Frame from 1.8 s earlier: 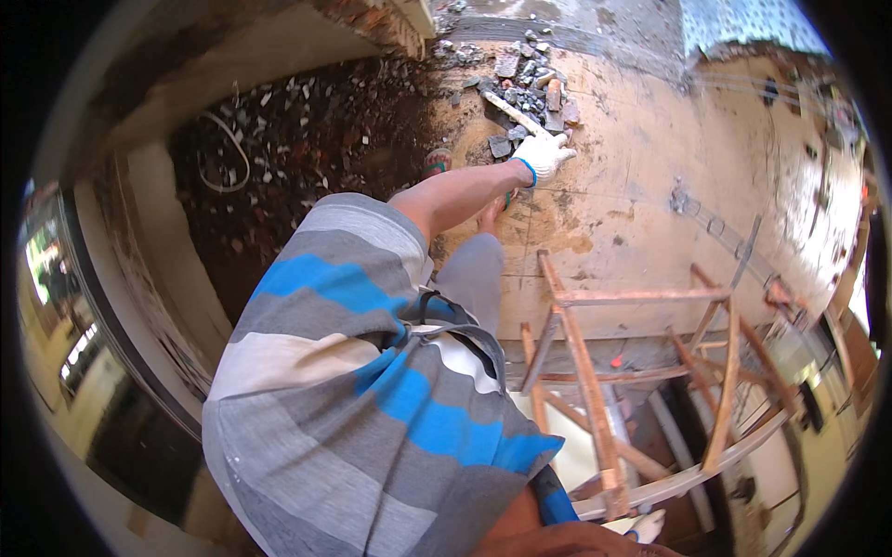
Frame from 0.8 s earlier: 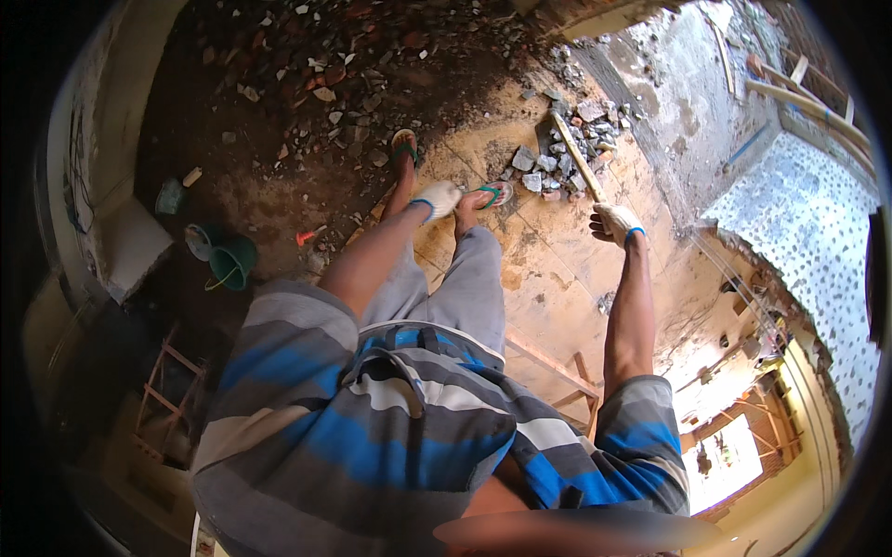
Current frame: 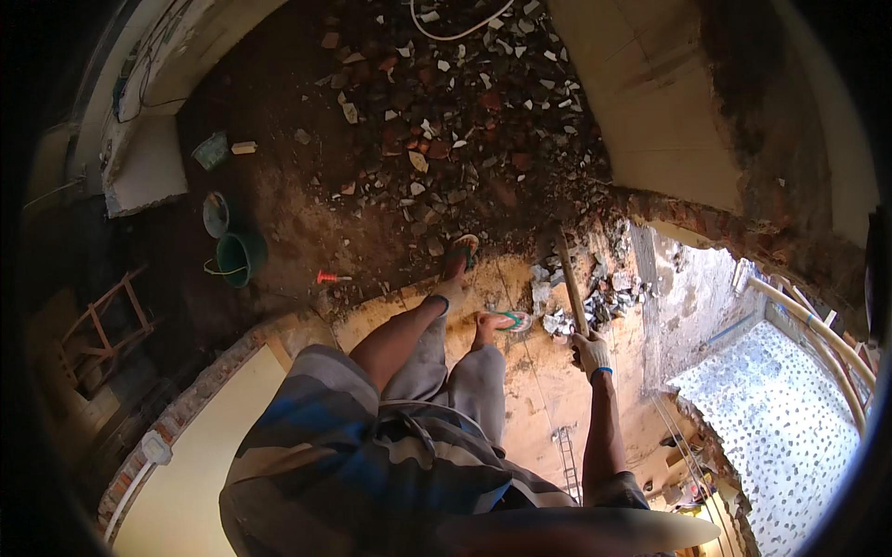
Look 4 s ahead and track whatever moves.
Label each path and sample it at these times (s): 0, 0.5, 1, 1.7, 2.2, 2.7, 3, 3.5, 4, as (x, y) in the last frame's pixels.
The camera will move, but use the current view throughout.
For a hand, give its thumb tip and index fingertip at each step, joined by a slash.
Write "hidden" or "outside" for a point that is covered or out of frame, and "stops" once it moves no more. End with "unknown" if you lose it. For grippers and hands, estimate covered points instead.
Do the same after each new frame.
wooden-handled hoe: (571, 283) (542, 259) (571, 324) (351, 206) (317, 187) (388, 199) (451, 235) (541, 292) (412, 232)
left hand: (468, 288)/(461, 293) (507, 249)/(503, 260) (582, 316)/(585, 329) (374, 202)/(372, 209) (346, 198)/(345, 208) (426, 232)/(421, 238) (484, 267)/(472, 273) (565, 319)/(562, 326) (447, 247)/(448, 249)
right hand: (574, 334)/(575, 335) (562, 327)/(559, 321) (596, 427)/(608, 409) (415, 267)/(419, 262) (335, 221)/(336, 230) (416, 257)/(417, 262) (474, 296)/(473, 294) (553, 380)/(555, 371) (475, 308)/(473, 288)

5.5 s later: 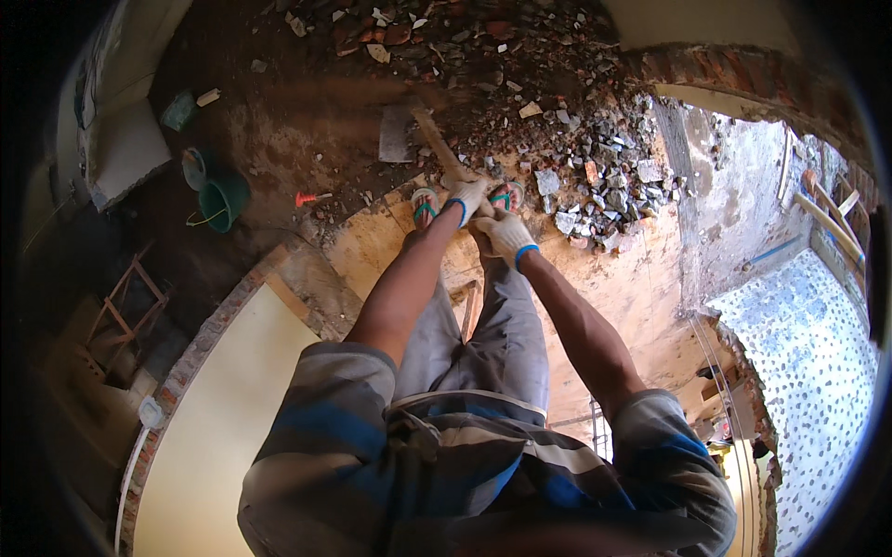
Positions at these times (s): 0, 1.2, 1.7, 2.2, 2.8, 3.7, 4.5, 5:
wooden-handled hoe: (439, 148) (346, 84) (203, 81) (256, 40) (350, 62) (559, 201) (259, 40) (340, 29)
left hand: (487, 179)/(477, 189) (404, 106)/(410, 117) (232, 76)/(242, 89) (288, 38)/(296, 50) (396, 81)/(401, 94) (595, 225)/(588, 231) (284, 42)/(289, 46) (384, 39)/(393, 51)
right hand: (476, 220)/(476, 216) (419, 171)/(421, 153) (223, 94)/(236, 84) (286, 58)/(300, 55) (393, 103)/(411, 107) (584, 354)/(600, 340) (282, 52)/(301, 59) (385, 57)/(403, 61)

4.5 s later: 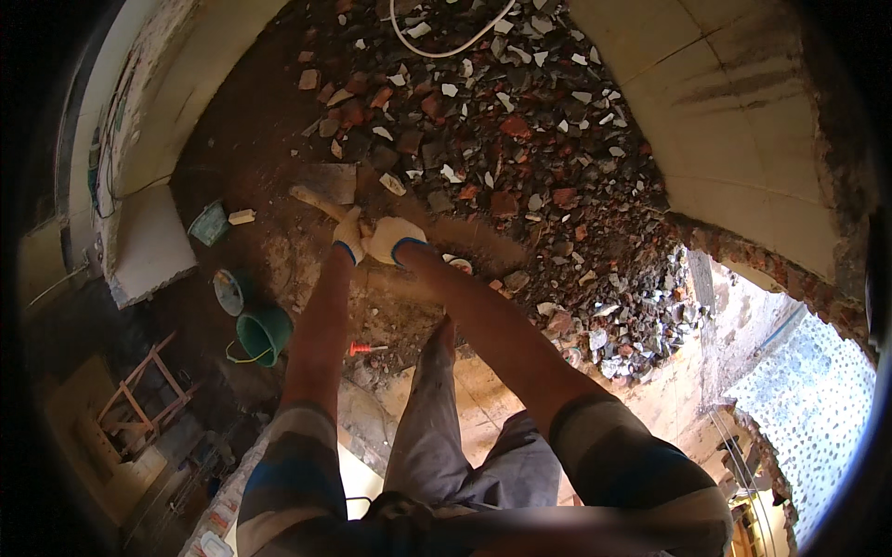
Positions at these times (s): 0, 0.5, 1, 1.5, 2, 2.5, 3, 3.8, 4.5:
wooden-handled hoe: (328, 206) (430, 219) (592, 313) (633, 376) (506, 220) (300, 173) (368, 161) (546, 240) (614, 352)
left hand: (353, 207)/(360, 215) (473, 231)/(478, 240) (608, 337)/(602, 346) (647, 399)/(639, 403) (531, 241)/(533, 254) (321, 174)/(334, 182) (401, 172)/(413, 177) (567, 258)/(567, 268) (627, 369)/(621, 368)
right hand: (365, 239)/(386, 247) (496, 280)/(504, 272) (623, 393)/(620, 384) (640, 487)/(650, 474) (571, 372)/(578, 361) (363, 215)/(385, 214) (417, 198)/(443, 204) (599, 316)/(600, 311) (636, 463)/(645, 451)

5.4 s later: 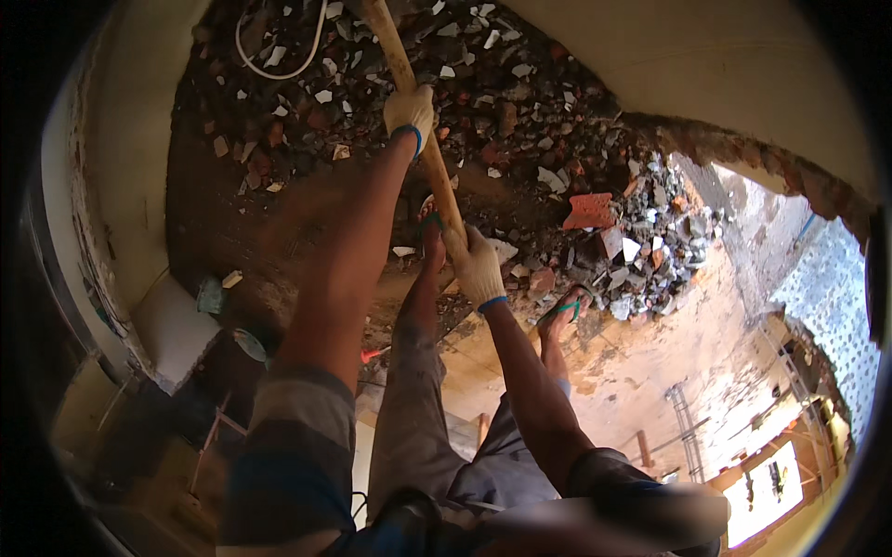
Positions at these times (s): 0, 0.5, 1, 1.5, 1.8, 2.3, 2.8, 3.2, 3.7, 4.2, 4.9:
wooden-handled hoe: (401, 75) (464, 200) (399, 133) (460, 83) (489, 150) (436, 219) (336, 158) (299, 220) (286, 230) (423, 182) (651, 314)
left hand: (427, 86)/(423, 101) (491, 232)/(481, 241) (447, 166)/(446, 170) (477, 103)/(456, 110) (517, 187)/(504, 195) (480, 262)/(474, 269) (371, 172)/(373, 183) (331, 223)/(339, 231) (313, 215)/(321, 212) (456, 182)/(460, 192) (668, 359)/(661, 357)
right hand: (447, 229)/(451, 232) (496, 351)/(504, 352) (486, 303)/(499, 295) (506, 229)/(505, 236) (536, 307)/(535, 308) (494, 370)/(511, 369) (413, 288)/(432, 274) (375, 312)/(393, 298) (333, 260)/(356, 249) (504, 281)/(509, 268) (645, 448)/(650, 433)

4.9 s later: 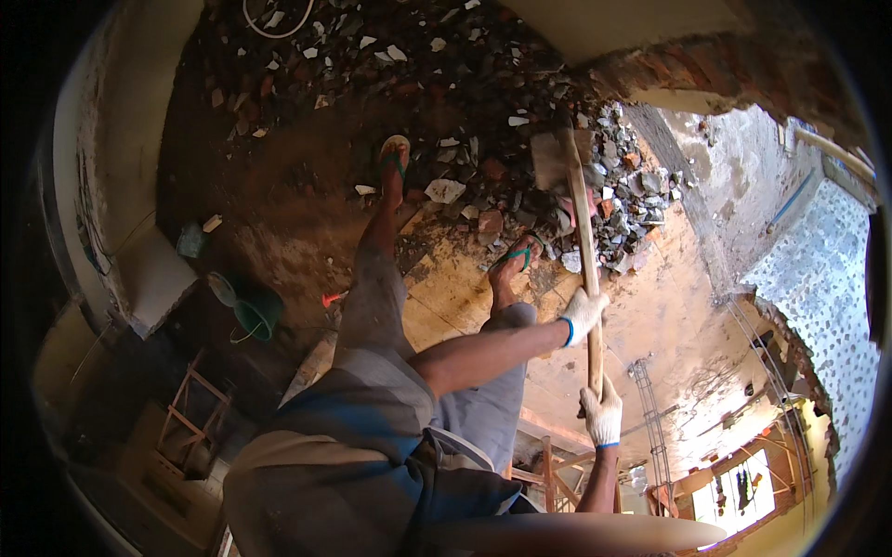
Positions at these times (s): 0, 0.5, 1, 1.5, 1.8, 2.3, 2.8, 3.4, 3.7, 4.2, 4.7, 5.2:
wooden-handled hoe: (585, 244) (363, 156) (305, 144) (443, 171) (535, 209) (602, 262) (340, 207) (273, 205) (315, 211) (487, 234) (636, 280) (506, 205)
left hand: (606, 293)/(600, 292) (396, 172)/(397, 180) (333, 157)/(334, 168) (473, 207)/(467, 215) (566, 245)/(556, 252) (632, 280)/(626, 284) (372, 199)/(380, 201) (312, 208)/(312, 219) (362, 228)/(362, 237) (525, 265)/(515, 271) (659, 315)/(656, 317) (569, 251)/(575, 267)
right hand: (584, 386)/(591, 374) (418, 259)/(428, 242) (325, 203)/(327, 197) (475, 248)/(470, 246) (563, 294)/(555, 285) (623, 408)/(636, 385) (433, 287)/(439, 267) (300, 238)/(305, 252) (354, 263)/(360, 269) (518, 307)/(516, 305) (638, 394)/(640, 383) (589, 356)/(601, 326)

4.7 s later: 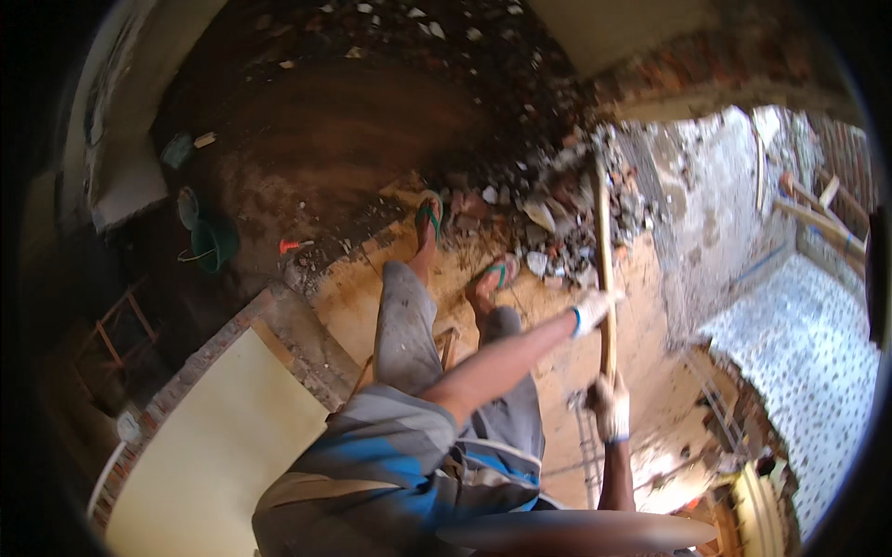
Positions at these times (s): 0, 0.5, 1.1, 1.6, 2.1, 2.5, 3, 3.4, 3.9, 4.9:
wooden-handled hoe: (605, 258) (496, 161) (218, 86) (273, 44) (377, 46) (470, 101) (563, 213) (573, 236) (323, 73) (413, 41)
left hand: (624, 300)/(619, 306) (546, 210)/(549, 228) (242, 80)/(253, 83) (311, 42)/(313, 49) (426, 68)/(422, 74) (509, 135)/(505, 152) (571, 198)/(566, 208) (588, 240)/(584, 247) (336, 83)/(343, 87) (444, 55)/(445, 60)
right hand: (597, 373)/(598, 366) (552, 314)/(568, 286) (245, 76)/(259, 76) (293, 41)/(310, 40) (407, 57)/(424, 62) (500, 159)/(507, 168) (583, 341)/(590, 333) (602, 387)/(614, 374) (363, 117)/(376, 113) (458, 62)/(473, 73)

